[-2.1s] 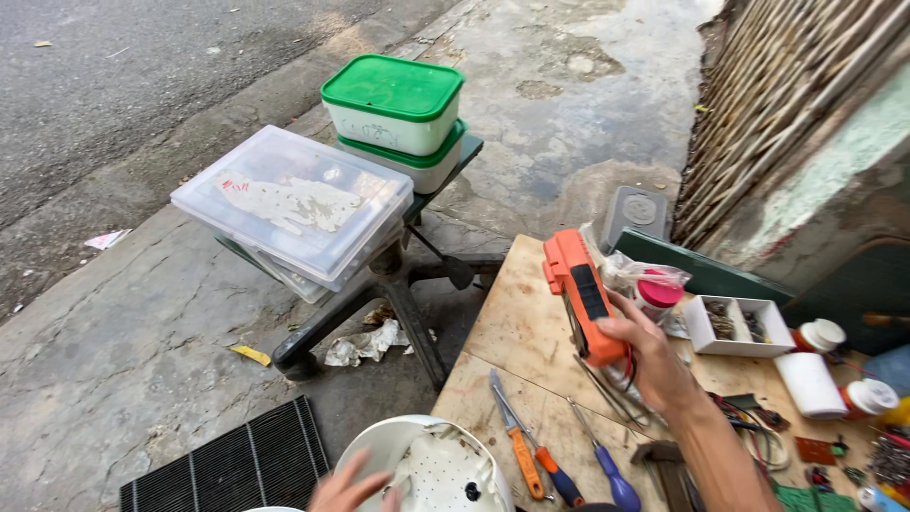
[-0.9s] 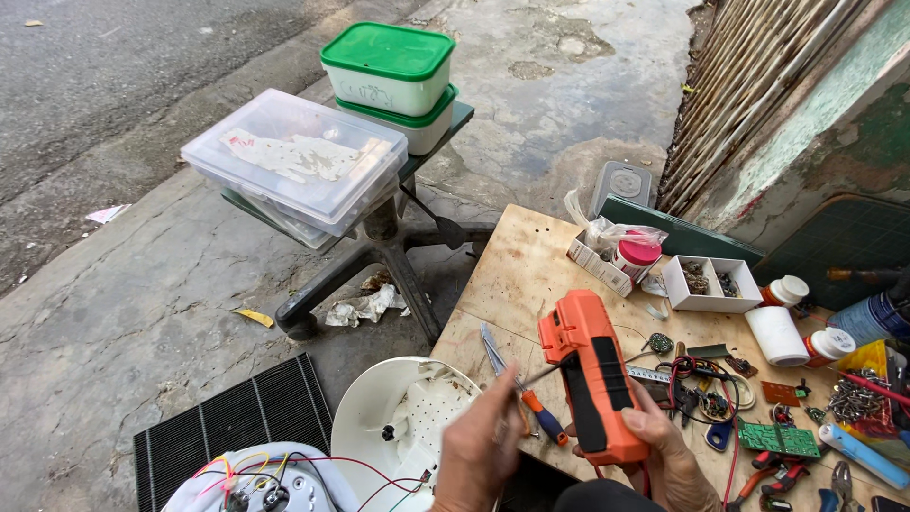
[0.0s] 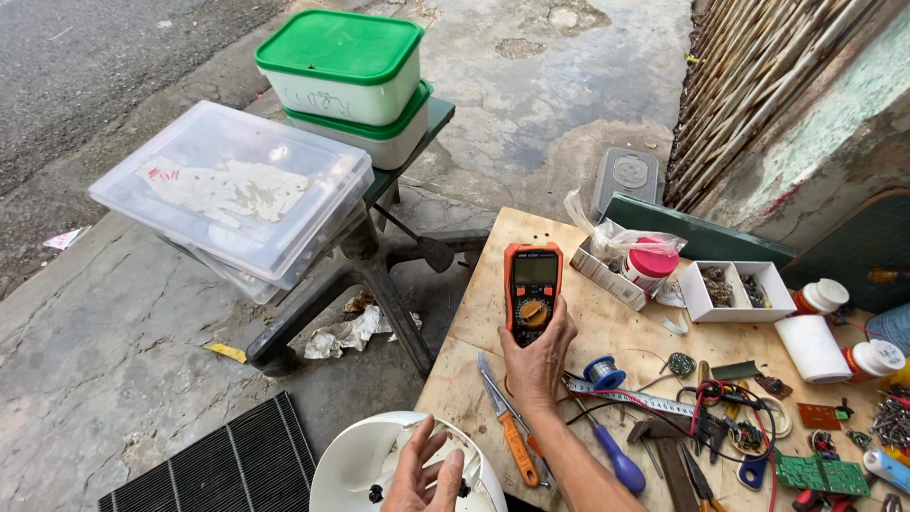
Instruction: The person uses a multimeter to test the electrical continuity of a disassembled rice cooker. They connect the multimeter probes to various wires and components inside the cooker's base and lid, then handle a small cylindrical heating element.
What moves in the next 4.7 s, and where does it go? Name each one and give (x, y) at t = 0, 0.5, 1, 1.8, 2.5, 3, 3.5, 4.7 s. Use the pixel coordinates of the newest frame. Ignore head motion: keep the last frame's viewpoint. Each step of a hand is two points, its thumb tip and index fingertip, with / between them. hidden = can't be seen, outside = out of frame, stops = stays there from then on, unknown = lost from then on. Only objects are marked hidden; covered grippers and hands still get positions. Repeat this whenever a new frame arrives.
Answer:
orange digital multimeter: (533, 293) (528, 307) (536, 305) (537, 306) (539, 303) (539, 306) (540, 305) (642, 363)
left hand: (458, 456)/(430, 424) (522, 388)/(523, 380) (541, 340)/(534, 329) (538, 331)/(533, 339) (534, 337)/(527, 341) (526, 357)/(526, 355) (531, 349)/(532, 342) (663, 410)/(624, 347)
right hand: (501, 338)/(561, 303) (516, 362)/(557, 324) (535, 353)/(546, 349) (532, 355)/(546, 358) (555, 357)/(562, 336) (555, 360)/(542, 342) (555, 363)/(542, 345) (676, 358)/(632, 372)

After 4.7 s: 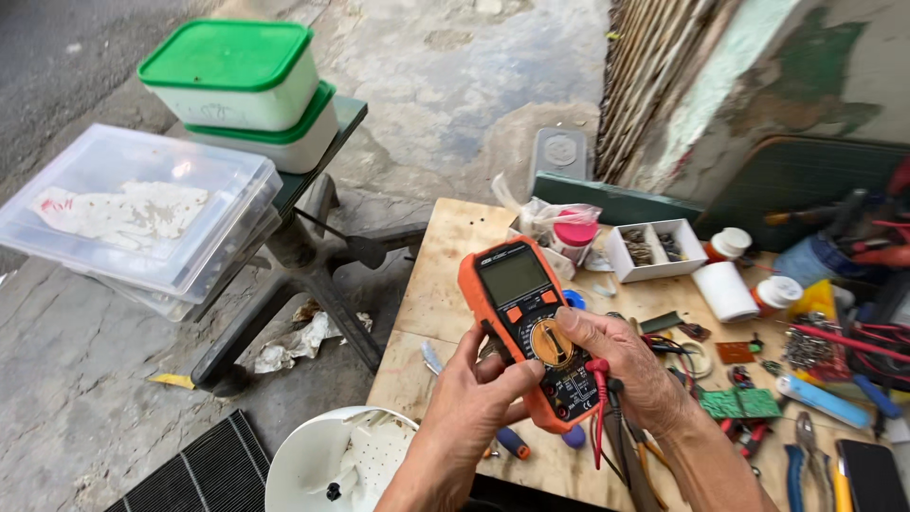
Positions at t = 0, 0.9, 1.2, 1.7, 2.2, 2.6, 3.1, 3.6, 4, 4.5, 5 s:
orange digital multimeter: (532, 330) (533, 418) (521, 413) (524, 412) (524, 418) (546, 425) (543, 439) (541, 445) (549, 446) (550, 453) (532, 448)
left hand: (538, 369)/(517, 318) (582, 497)/(494, 427) (576, 498)/(486, 424) (570, 493)/(488, 422) (569, 499)/(491, 426) (566, 502)/(486, 411) (568, 505)/(524, 443) (566, 509)/(530, 447) (571, 510)/(531, 439) outside/(541, 447) (506, 495)/(493, 411)
right hand: (561, 322)/(532, 340) (604, 471)/(603, 467) (593, 469)/(593, 469) (592, 467)/(594, 465) (594, 476)/(596, 477) (609, 471)/(596, 410) (602, 488)/(604, 418) (601, 486)/(597, 419) (605, 490)/(605, 425) (608, 499)/(605, 428) outside/(593, 437)

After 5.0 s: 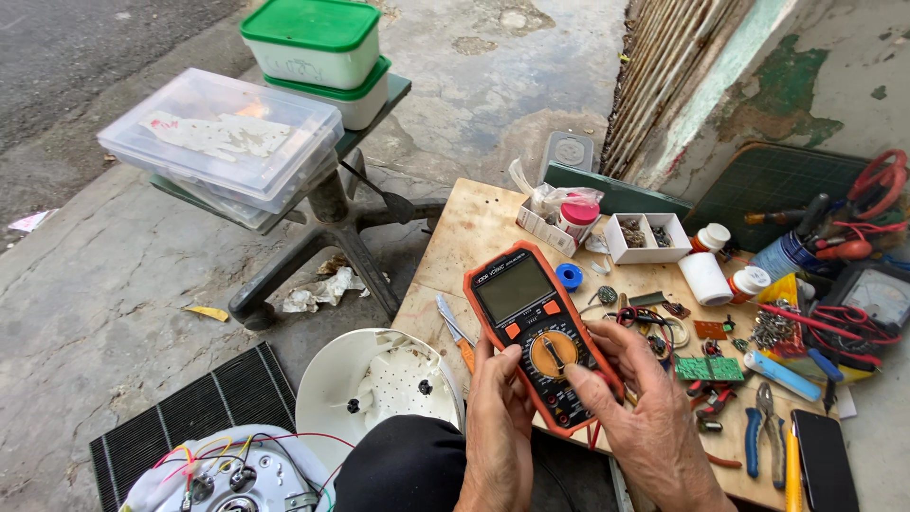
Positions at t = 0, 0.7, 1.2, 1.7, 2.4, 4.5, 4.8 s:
orange digital multimeter: (537, 334) (556, 296) (565, 294) (560, 295) (536, 308) (473, 237) (472, 237)
left hand: (517, 357)/(507, 313) (552, 355)/(534, 336) (544, 342)/(536, 335) (540, 338)/(531, 350) (504, 344)/(517, 362) (506, 369)/(508, 357) (478, 357)/(477, 339)
right hand: (573, 378)/(585, 332) (566, 344)/(566, 320) (566, 348)/(569, 312) (563, 349)/(571, 326) (526, 370)/(562, 338) (493, 258)/(489, 249) (593, 310)/(589, 331)

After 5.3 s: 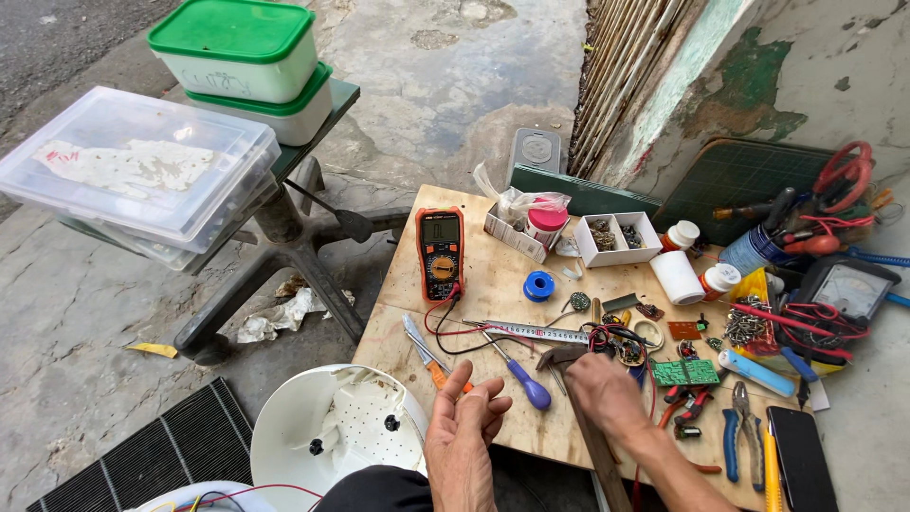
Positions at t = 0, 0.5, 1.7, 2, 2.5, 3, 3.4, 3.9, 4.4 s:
red test probe with lead: hidden (564, 330) (191, 504) outside outside outside outside outside outside
black test probe with lead: hidden (571, 358) (168, 487) outside outside outside outside outside outside
left hand: (482, 394)/(470, 371) (606, 366)/(574, 338) (281, 448)/(335, 417) outside outside outside outside outside outside
right hand: (574, 380)/(570, 389) (545, 285)/(533, 261) (339, 281)/(305, 271) outside (190, 482)/(208, 505) outside outside outside outside

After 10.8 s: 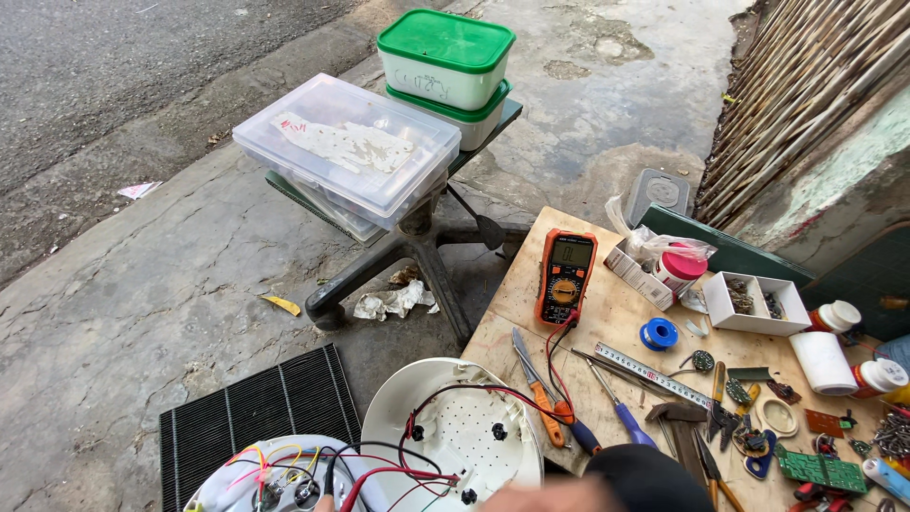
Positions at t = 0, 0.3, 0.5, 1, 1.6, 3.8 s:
red test probe with lead: (351, 495) (378, 488) (393, 483) (364, 475) (364, 477) (347, 478)
black test probe with lead: hidden (326, 510) (265, 473) (230, 463) (246, 460) (256, 466)

